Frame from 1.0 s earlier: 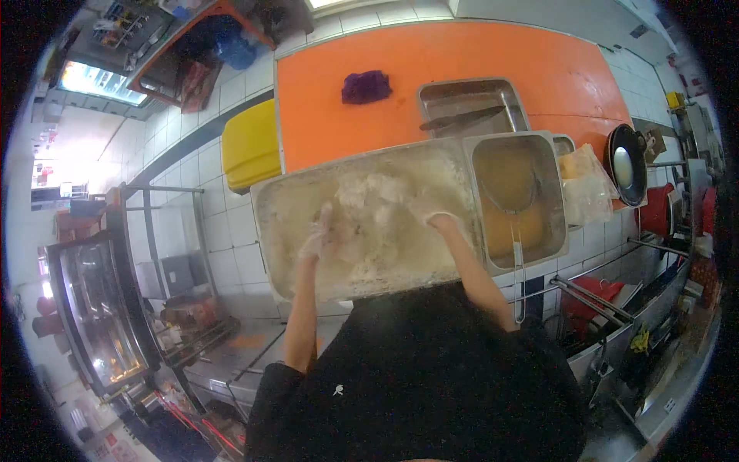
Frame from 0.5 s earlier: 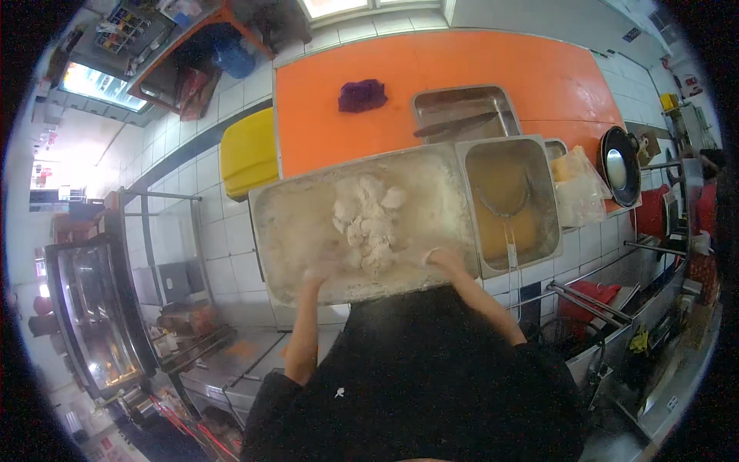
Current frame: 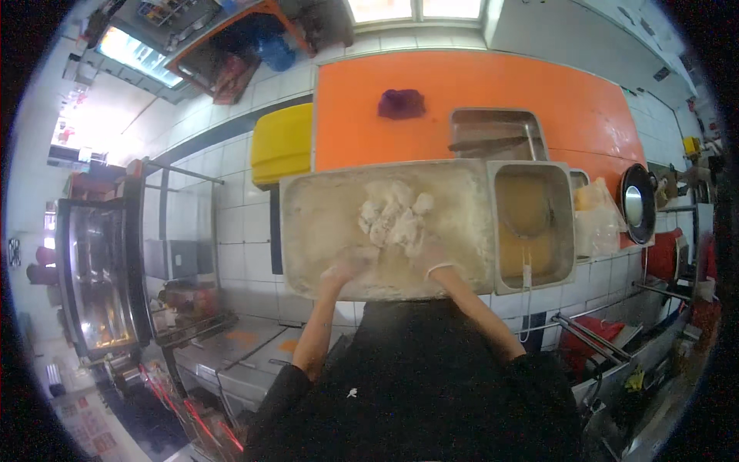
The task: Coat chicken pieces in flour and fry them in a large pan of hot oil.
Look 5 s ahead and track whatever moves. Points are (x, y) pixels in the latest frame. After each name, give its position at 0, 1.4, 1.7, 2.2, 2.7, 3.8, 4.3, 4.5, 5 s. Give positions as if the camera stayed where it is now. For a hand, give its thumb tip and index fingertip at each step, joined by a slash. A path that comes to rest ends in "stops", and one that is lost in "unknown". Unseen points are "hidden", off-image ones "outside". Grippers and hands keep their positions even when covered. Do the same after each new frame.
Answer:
flour-coated chicken pieces: (395, 216) (406, 254) (443, 249) (410, 202) (401, 218) (424, 207) (355, 231) (242, 336) outside
flour-coated chicken piece: hidden (394, 219) (427, 195) (364, 220) (359, 226) (354, 229) (256, 325) (215, 438) outside
left hand: (368, 260)/(365, 250) (390, 225)/(386, 213) (430, 201)/(418, 194) (373, 223)/(367, 214) (363, 230)/(353, 212) (360, 241)/(358, 238) (273, 332)/(268, 322) (238, 443)/(227, 432) outside
right hand: (411, 245)/(422, 229) (423, 244)/(430, 238) (443, 253)/(452, 242) (419, 205)/(422, 194) (407, 214)/(411, 207) (444, 198)/(437, 192) (330, 243)/(320, 236) (234, 352)/(218, 339) outside

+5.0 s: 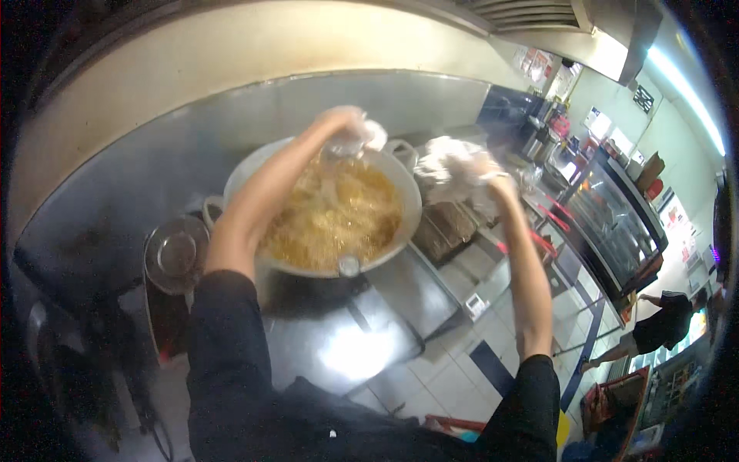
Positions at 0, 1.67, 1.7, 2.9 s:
left hand: (368, 137)/(360, 133) (632, 252)/(628, 240) (623, 287)/(623, 276) outside
right hand: (449, 157)/(452, 150) (582, 321)/(603, 292) (579, 350)/(607, 323) outside

